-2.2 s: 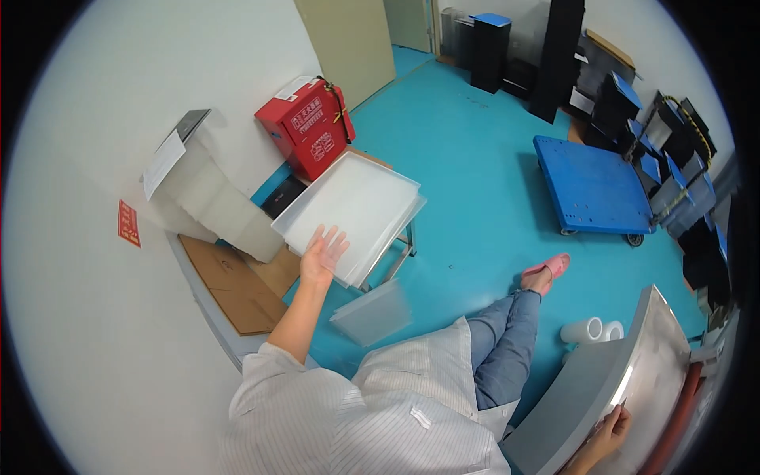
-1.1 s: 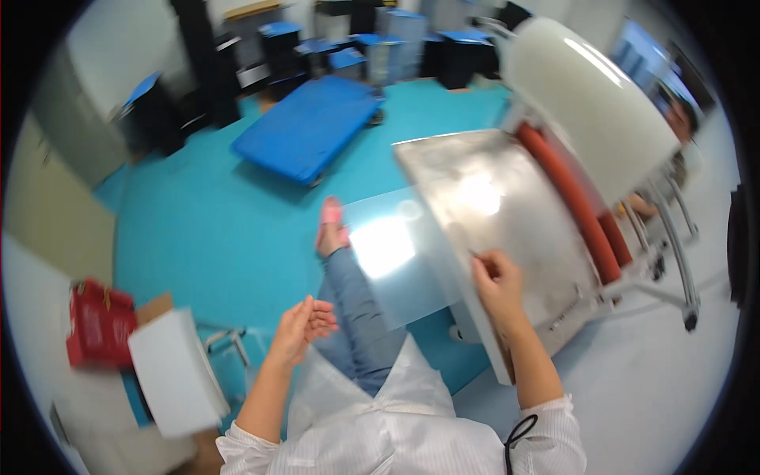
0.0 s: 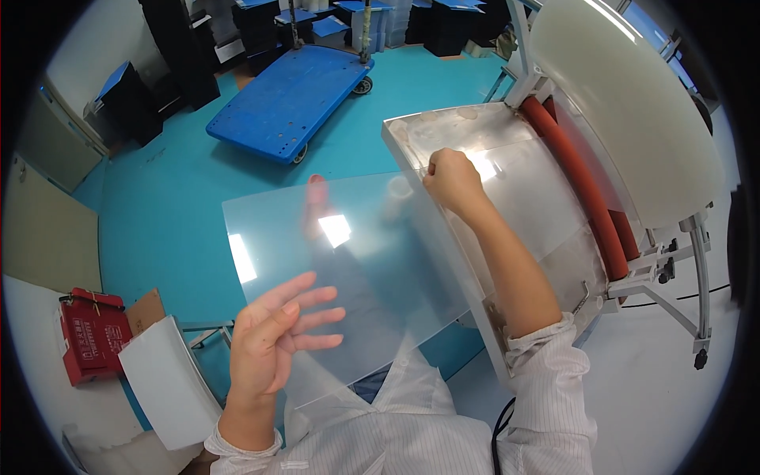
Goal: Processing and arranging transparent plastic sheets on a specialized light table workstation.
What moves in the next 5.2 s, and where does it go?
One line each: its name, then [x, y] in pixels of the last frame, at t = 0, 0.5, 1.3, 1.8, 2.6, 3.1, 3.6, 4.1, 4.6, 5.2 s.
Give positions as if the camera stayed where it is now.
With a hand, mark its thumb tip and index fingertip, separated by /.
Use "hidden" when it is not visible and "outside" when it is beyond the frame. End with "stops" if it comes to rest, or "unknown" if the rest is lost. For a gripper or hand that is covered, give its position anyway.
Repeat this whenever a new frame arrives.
small metal blade: [425, 171] [495, 303] [487, 240] [480, 244] [483, 243] [479, 246] [449, 174] [412, 174] [485, 306] [491, 248]
transparent plastic sheet: [342, 283] [351, 288] [343, 290] [350, 293] [368, 281] [402, 259] [365, 272] [332, 287] [335, 290] [173, 371]
transparent plastic sheet: [499, 214] [499, 214] [499, 214] [499, 214] [499, 214] [413, 251] [367, 268] [335, 285] [338, 288] [171, 373]
left hand: [292, 300]/[309, 278] [282, 309]/[297, 285] [279, 318]/[279, 294] [293, 315]/[293, 293] [347, 286]/[353, 274] [388, 267]/[391, 259] [319, 295]/[328, 279] [274, 308]/[289, 288] [275, 310]/[292, 289] [175, 415]/[170, 397]
right hand: [434, 179]/[436, 179] [500, 307]/[508, 309] [492, 248]/[492, 247] [488, 255]/[486, 251] [487, 252]/[489, 255] [483, 254]/[485, 256] [454, 180]/[459, 182] [420, 179]/[424, 179] [490, 310]/[495, 310] [491, 253]/[493, 258]

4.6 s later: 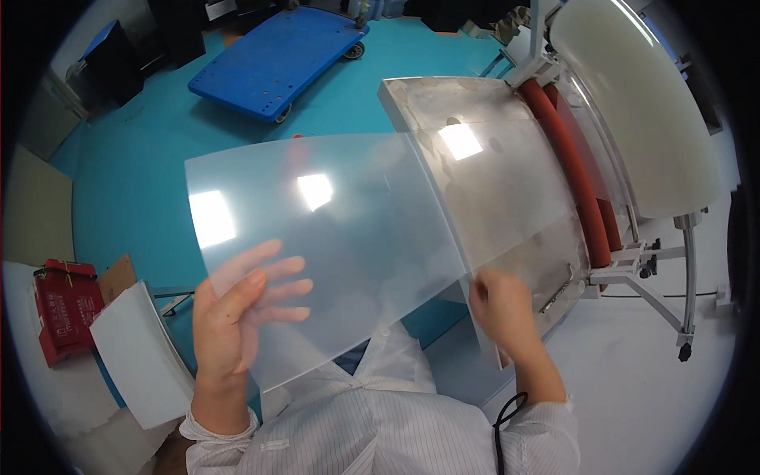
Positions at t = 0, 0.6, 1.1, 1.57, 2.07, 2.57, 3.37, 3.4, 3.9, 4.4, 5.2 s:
small metal blade: [473, 277] [481, 219] [483, 204] [489, 208] [474, 190] [430, 134] [471, 305] [476, 301] [461, 216] [472, 203] [464, 204]
transparent plastic sheet: [323, 249] [142, 347] [137, 376] [138, 360] stops
transparent plastic sheet: [325, 247] [142, 348] [138, 373] [141, 367] hidden hidden hidden hidden hidden hidden hidden
transparent plastic sheet: hidden hidden hidden [440, 206] [382, 217] [345, 230] [313, 252] [313, 250] [319, 246] [343, 247] [345, 247]
left hand: [256, 270]/[273, 248] [149, 393]/[143, 373] [152, 403]/[154, 392] [163, 391]/[178, 407] [339, 239]/[360, 232] [293, 257]/[304, 238] [244, 272]/[261, 247] [238, 275]/[254, 250] [268, 279]/[276, 255] [290, 271]/[289, 247] [299, 267]/[299, 247]
right hand: [478, 281]/[483, 281] [481, 223]/[481, 228] [481, 214]/[481, 216] [493, 214]/[491, 218] [478, 200]/[481, 201] [436, 140]/[439, 142] [484, 297]/[486, 296] [483, 300]/[486, 299] [464, 223]/[466, 227] [476, 215]/[475, 217] [471, 217]/[469, 215]

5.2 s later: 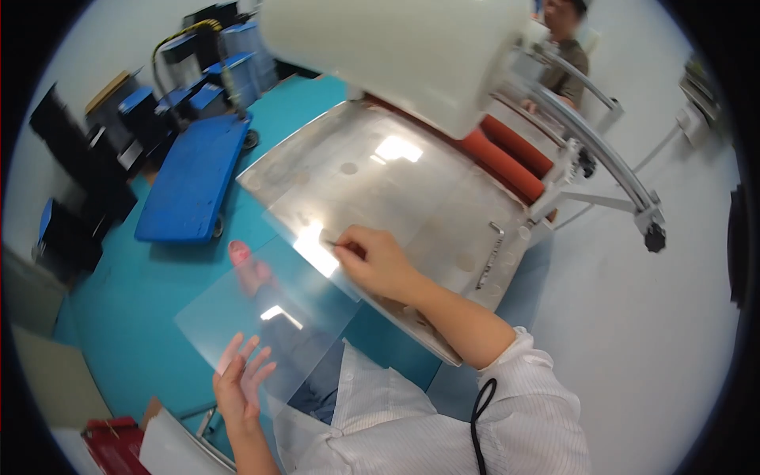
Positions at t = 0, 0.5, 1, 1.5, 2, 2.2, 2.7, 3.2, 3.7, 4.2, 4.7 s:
small metal blade: [331, 243] [349, 234] [335, 239] [288, 202] [280, 215] [319, 251] [354, 258] [367, 226] [343, 231] [353, 246] [333, 260]
transparent plastic sheet: [268, 323] [293, 301] [282, 294] [249, 325] [231, 336] [231, 339] [198, 377] [185, 469] [193, 474] [184, 467] [184, 467]
transparent plastic sheet: [362, 211] [362, 211] [284, 290] [231, 323] [198, 339] [194, 345] [172, 388] outside outside outside hidden
left hand: [237, 352]/[240, 337] [267, 313]/[278, 304] [258, 314]/[270, 304] [208, 356]/[222, 341] [186, 361]/[200, 343] [185, 363]/[199, 344] [177, 430]/[177, 412] outside outside [201, 401]/[220, 420] [331, 344]/[334, 352]
right hand: [342, 251]/[344, 248] [353, 243]/[358, 245] [340, 241]/[346, 242] [294, 203]/[300, 201] [287, 217]/[290, 214] [327, 255]/[333, 253] [360, 263]/[367, 266] [368, 231]/[372, 235] [347, 238]/[355, 244] [357, 248]/[360, 252] [340, 267]/[342, 262]

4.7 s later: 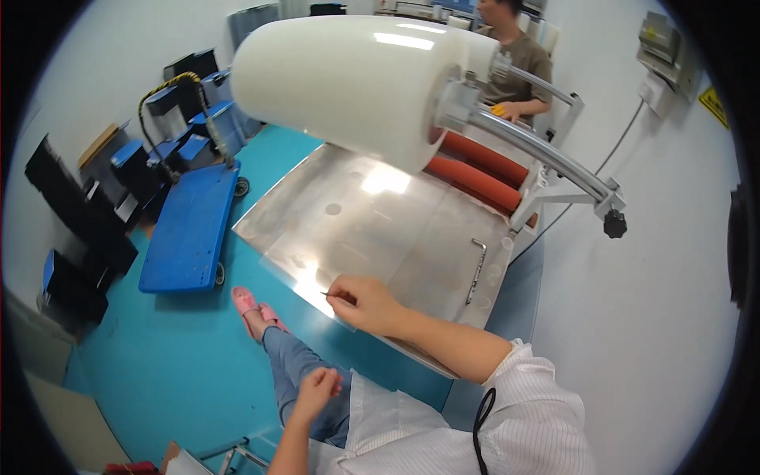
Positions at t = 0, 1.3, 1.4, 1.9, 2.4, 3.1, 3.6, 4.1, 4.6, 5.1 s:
small metal blade: [325, 294] [359, 248] [365, 241] [356, 256] [324, 252] [294, 229] [387, 287] [348, 258] [353, 251] [350, 259]
transparent plastic sheet: [350, 237] [350, 237] [350, 237] [350, 237] [284, 333] [262, 344] [259, 334] [240, 363] [251, 364] [289, 341]
left hand: [337, 373]/[341, 381] [346, 392]/[345, 376] [341, 392]/[339, 377] [265, 347]/[279, 336] [261, 359]/[274, 343] [230, 362]/[245, 349] [226, 354]/[243, 340] [211, 409]/[217, 391] [230, 398]/[234, 383] [263, 352]/[273, 343]
right hand: [332, 300]/[334, 296] [361, 255]/[364, 254] [365, 251]/[367, 251] [360, 264]/[363, 264] [328, 254]/[335, 252] [300, 230]/[305, 230] [394, 288]/[399, 286] [352, 264]/[359, 266] [356, 259]/[359, 258] [353, 265]/[358, 265]

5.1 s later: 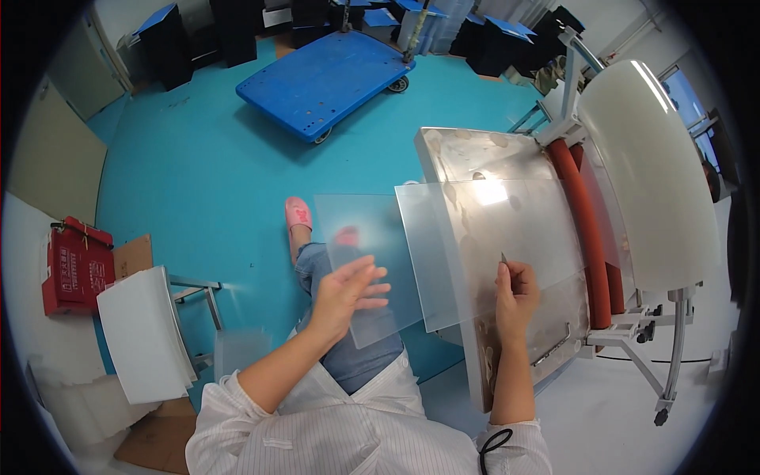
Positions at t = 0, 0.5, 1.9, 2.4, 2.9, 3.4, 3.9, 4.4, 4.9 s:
small metal blade: [503, 258] [499, 258] [476, 329] [488, 259] [495, 249] [498, 251] [487, 252] [466, 186] [446, 196]
transparent plastic sheet: [382, 267] [412, 261] [346, 276] [177, 300] [142, 343] [141, 335] stops
transparent plastic sheet: [469, 252] [418, 259] [353, 276] [172, 305] [138, 348] [138, 345] hidden hidden hidden
transparent plastic sheet: hidden hidden hidden hidden hidden [433, 271] [433, 271] [400, 259] [380, 279]
left hand: [368, 267]/[371, 260] [389, 270]/[391, 262] [284, 279]/[301, 266] [149, 356]/[152, 332] [143, 383]/[144, 372] [159, 371]/[166, 392] [360, 260]/[379, 261] [327, 277]/[340, 263] [295, 275]/[312, 259]
right hand: [502, 266]/[504, 267] [499, 264]/[501, 265] [480, 334]/[483, 335] [491, 264]/[491, 266] [494, 254]/[490, 259] [501, 262]/[497, 265] [489, 260]/[490, 261] [470, 193]/[472, 195] [454, 203]/[455, 204]

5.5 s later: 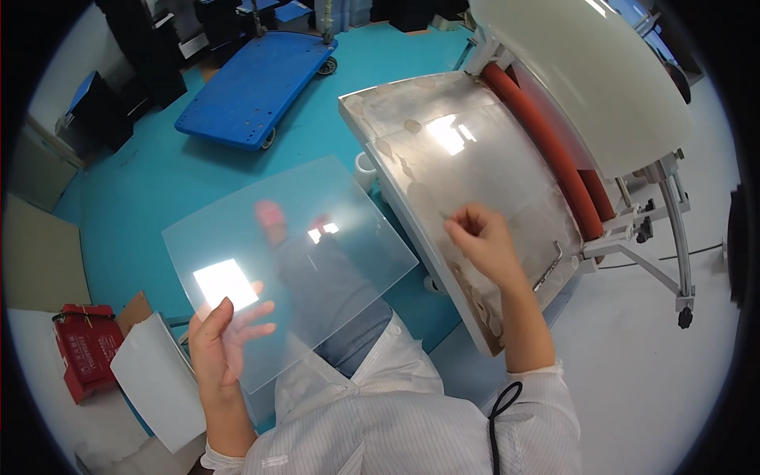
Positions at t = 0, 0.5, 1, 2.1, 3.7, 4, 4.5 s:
small metal blade: [448, 217] [468, 189] [464, 192] [433, 189] [451, 238] [460, 202] [461, 195]
transparent plastic sheet: [289, 264] [322, 256] [336, 245] [327, 236] [223, 283] [138, 390] [153, 405]
transparent plastic sheet: [475, 184] [475, 184] [475, 184] [312, 224] [183, 294] [127, 407] [146, 419]
left hand: [224, 297]/[233, 276] [266, 282]/[272, 266] [296, 267]/[302, 254] [305, 257]/[315, 246] [190, 325]/[202, 303] [161, 417]/[155, 401] [175, 425]/[185, 417]
right hand: [448, 229]/[454, 233] [468, 198]/[469, 202] [466, 200]/[466, 205] [438, 192]/[442, 195] [454, 256]/[462, 258] [461, 209]/[461, 213] [459, 203]/[461, 211]

